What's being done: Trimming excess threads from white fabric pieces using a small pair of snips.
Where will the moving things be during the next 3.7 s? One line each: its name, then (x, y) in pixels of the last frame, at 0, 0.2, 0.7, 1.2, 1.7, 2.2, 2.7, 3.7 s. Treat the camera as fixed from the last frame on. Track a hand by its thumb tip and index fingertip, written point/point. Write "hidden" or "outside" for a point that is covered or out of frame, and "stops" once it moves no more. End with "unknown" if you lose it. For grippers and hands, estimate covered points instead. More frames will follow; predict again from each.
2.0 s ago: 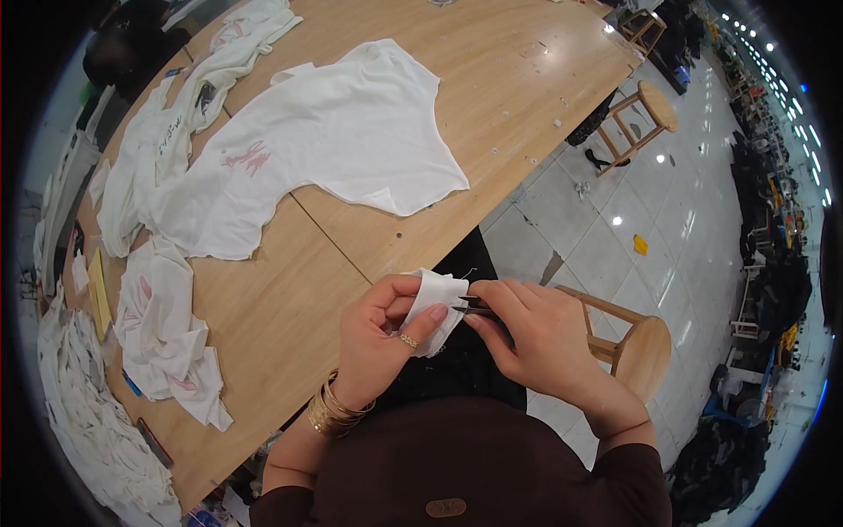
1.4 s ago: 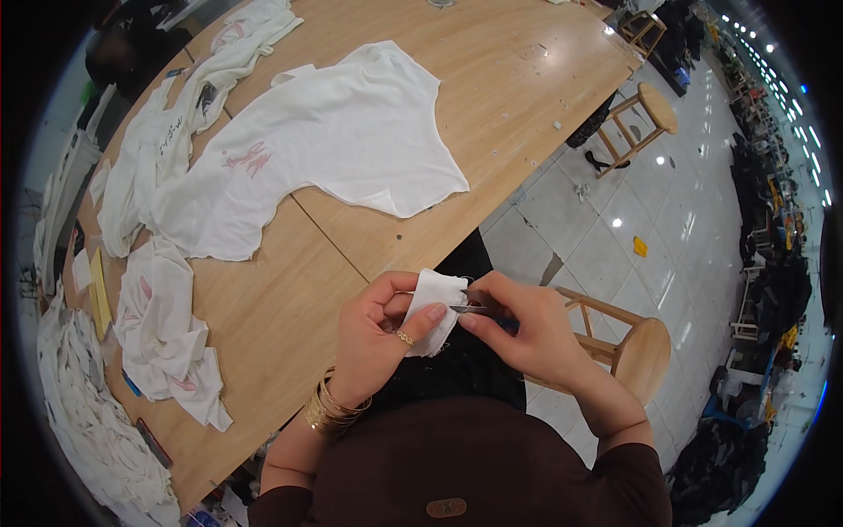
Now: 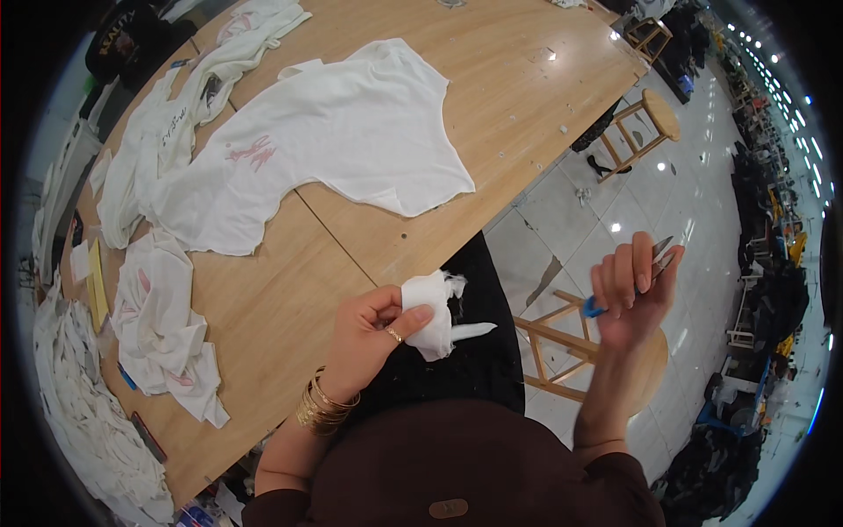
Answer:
small white fabric piece: (429, 311) (442, 313) (443, 309) (445, 310) (444, 310) (446, 310) (447, 311) (458, 310)
blue-handled thread snips: (635, 278) (534, 294) (496, 310) (493, 309) (500, 305) (497, 313) (496, 312) (550, 320)
left hand: (432, 315)/(434, 300) (440, 315)/(443, 297) (445, 322)/(445, 303) (447, 321)/(447, 301) (445, 324)/(450, 300) (449, 325)/(450, 305) (449, 323)/(452, 302) (449, 317)/(450, 307)
right hand: (678, 241)/(646, 286) (520, 293)/(525, 289) (490, 316)/(495, 299) (493, 317)/(494, 301) (483, 318)/(491, 296) (497, 321)/(500, 308) (492, 316)/(494, 305) (583, 246)/(561, 276)

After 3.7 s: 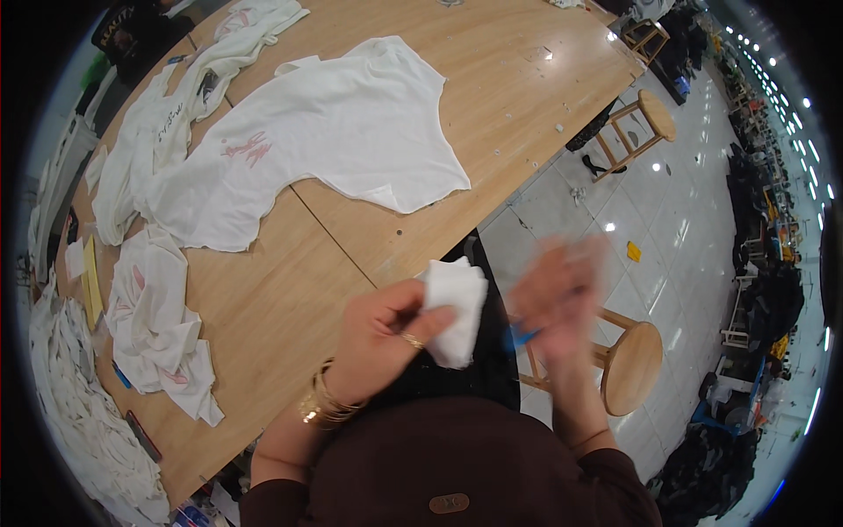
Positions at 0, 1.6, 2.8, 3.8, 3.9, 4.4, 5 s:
blue-handled thread snips: (547, 316) (497, 331) (504, 328) (500, 301) stops
right hand: (579, 243)/(558, 273) (486, 327)/(479, 300) (471, 306)/(476, 298) (495, 310)/(500, 286) (495, 311)/(499, 288) (498, 312)/(503, 291) (481, 312)/(481, 298)

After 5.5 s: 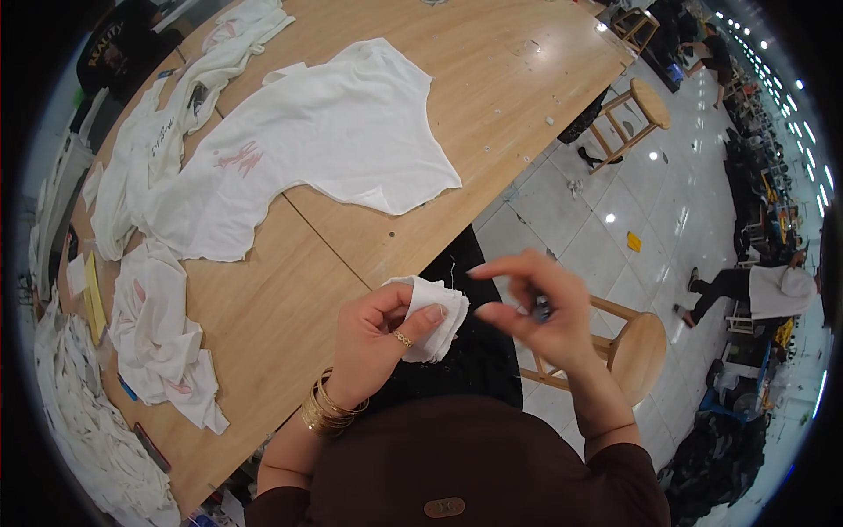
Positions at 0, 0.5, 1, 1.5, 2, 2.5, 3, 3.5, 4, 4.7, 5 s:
small white fabric piece: (436, 308) (437, 306) (440, 308) (446, 304) (449, 308) (449, 307) (427, 316) (447, 329) (407, 307) (402, 292) (403, 291)
blue-handled thread snips: (537, 310) (555, 261) (521, 305) (520, 313) (518, 286) (641, 235) (526, 290) (520, 307) (565, 237) (472, 321) (469, 322)
left hand: (438, 312)/(440, 302) (438, 312)/(438, 302) (439, 308)/(442, 300) (441, 312)/(444, 305) (440, 316)/(446, 300) (439, 312)/(444, 294) (420, 306)/(428, 294) (446, 324)/(446, 323) (402, 292)/(420, 279) (415, 319)/(394, 254) (418, 317)/(393, 249)
right hand: (487, 307)/(492, 269) (514, 254)/(515, 240) (493, 288)/(490, 278) (486, 291)/(492, 287) (479, 286)/(480, 280) (609, 217)/(611, 217) (494, 290)/(498, 288) (502, 297)/(501, 302) (551, 236)/(552, 226) (471, 343)/(455, 286) (468, 340)/(451, 290)

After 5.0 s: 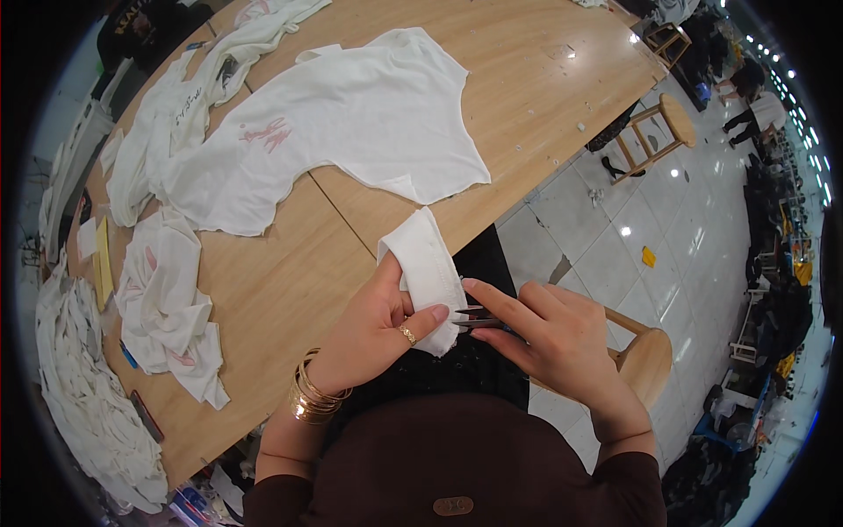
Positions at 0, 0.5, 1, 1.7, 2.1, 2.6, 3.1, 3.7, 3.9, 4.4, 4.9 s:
small white fabric piece: (427, 281) (445, 291) (452, 296) (431, 313) (448, 313) (441, 311) (451, 312) (444, 307) (445, 309) (443, 301) (434, 309)
blue-handled thread snips: (491, 318) (512, 302) (498, 293) (504, 295) (500, 288) (495, 297) (520, 288) (561, 278) (580, 267) (507, 314) (490, 313)
left hand: (440, 307)/(419, 238) (440, 298)/(431, 253) (423, 302)/(442, 277) (419, 282)/(441, 305) (437, 299)/(431, 287) (446, 305)/(441, 300) (441, 299)/(439, 304) (428, 298)/(425, 305) (430, 301)/(426, 308) (435, 297)/(433, 303) (440, 293)/(434, 303)
right hand: (487, 335)/(477, 283) (467, 307)/(471, 289) (469, 301)/(467, 268) (473, 288)/(475, 269) (476, 297)/(473, 295) (487, 311)/(489, 300) (498, 307)/(493, 294) (522, 292)/(514, 294) (539, 278)/(530, 278) (487, 322)/(501, 278) (482, 330)/(493, 299)

